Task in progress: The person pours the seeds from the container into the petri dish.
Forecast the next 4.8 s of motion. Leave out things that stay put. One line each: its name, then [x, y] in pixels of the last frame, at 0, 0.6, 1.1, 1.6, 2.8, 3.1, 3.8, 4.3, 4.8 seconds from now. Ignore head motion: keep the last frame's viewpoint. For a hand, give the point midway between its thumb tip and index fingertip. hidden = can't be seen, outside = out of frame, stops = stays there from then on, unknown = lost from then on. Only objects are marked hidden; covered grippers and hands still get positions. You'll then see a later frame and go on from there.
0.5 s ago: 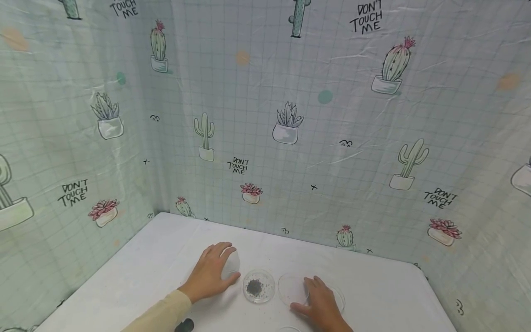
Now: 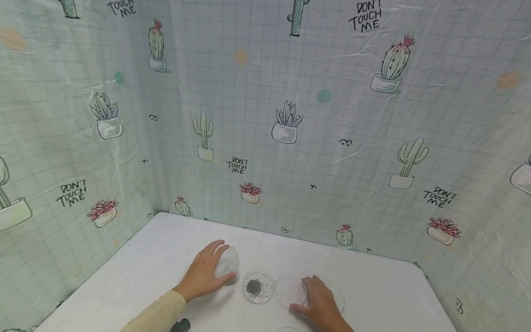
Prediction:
translucent plastic seed container: [227, 265] [227, 265] [225, 265] [227, 263] [238, 260] [241, 259] [248, 260] [253, 261] [257, 263]
left hand: [230, 261] [225, 262] [222, 262] [225, 260] [237, 259] [240, 259] [245, 261] [249, 260] [254, 262]

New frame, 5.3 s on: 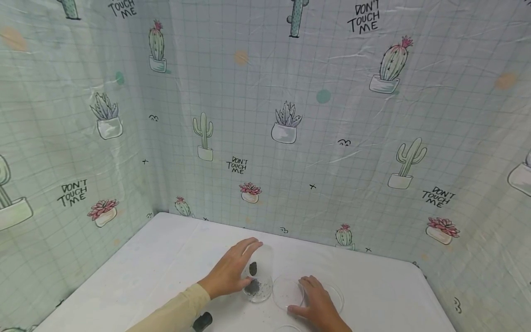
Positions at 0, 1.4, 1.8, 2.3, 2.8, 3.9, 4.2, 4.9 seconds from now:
translucent plastic seed container: [259, 263] [266, 265] [268, 266] [271, 268] [274, 269] [278, 271] stops
left hand: [256, 262] [264, 263] [267, 264] [271, 266] [273, 268] [278, 271] [279, 269] [285, 270]

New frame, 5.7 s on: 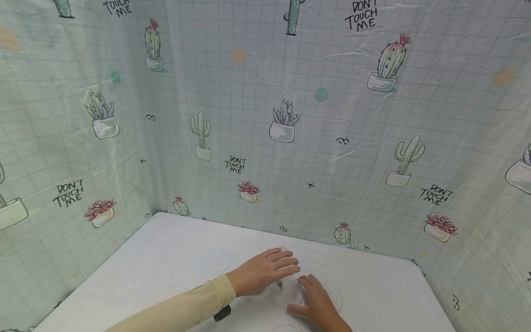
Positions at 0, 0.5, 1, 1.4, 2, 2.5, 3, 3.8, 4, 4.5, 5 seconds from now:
translucent plastic seed container: [280, 272] [280, 271] [280, 271] [279, 270] [275, 269] [270, 266] [264, 263] [256, 260] [254, 259] [249, 258] [246, 258]

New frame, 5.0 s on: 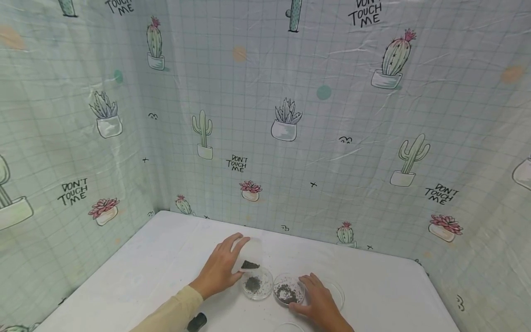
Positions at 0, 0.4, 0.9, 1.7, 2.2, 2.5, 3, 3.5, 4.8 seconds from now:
translucent plastic seed container: [248, 256] [244, 256] [239, 255] [234, 256] [233, 259] [231, 260] [228, 262] stops
left hand: [245, 256] [240, 257] [235, 254] [230, 254] [228, 255] [227, 256] [225, 258] [228, 257] [249, 266]

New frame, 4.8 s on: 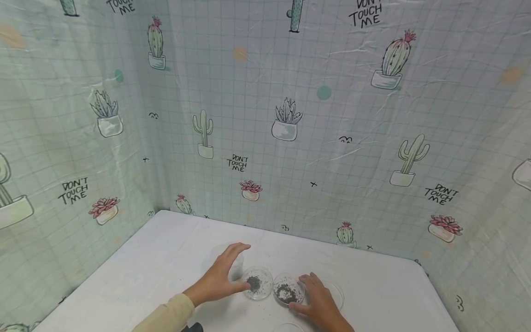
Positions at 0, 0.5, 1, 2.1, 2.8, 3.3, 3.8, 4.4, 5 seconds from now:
left hand: [249, 266] [255, 275] [261, 284] [274, 309] [281, 323] [286, 328] [290, 331] outside outside

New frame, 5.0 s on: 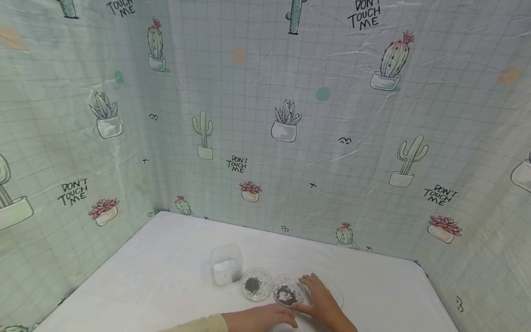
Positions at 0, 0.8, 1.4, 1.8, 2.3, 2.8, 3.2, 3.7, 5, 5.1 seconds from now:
clear petri dish lid: [283, 328] [282, 317] [281, 308] [284, 302] [286, 299] [287, 297] stops
left hand: outside [282, 322] [282, 311] [284, 304] [286, 301] [286, 299] [286, 297] [289, 296] [284, 290] [283, 288]
right hand: [294, 294] [297, 291] [300, 290] [303, 290] [307, 291] [311, 292] [315, 292] [320, 293] [328, 298] [328, 298]

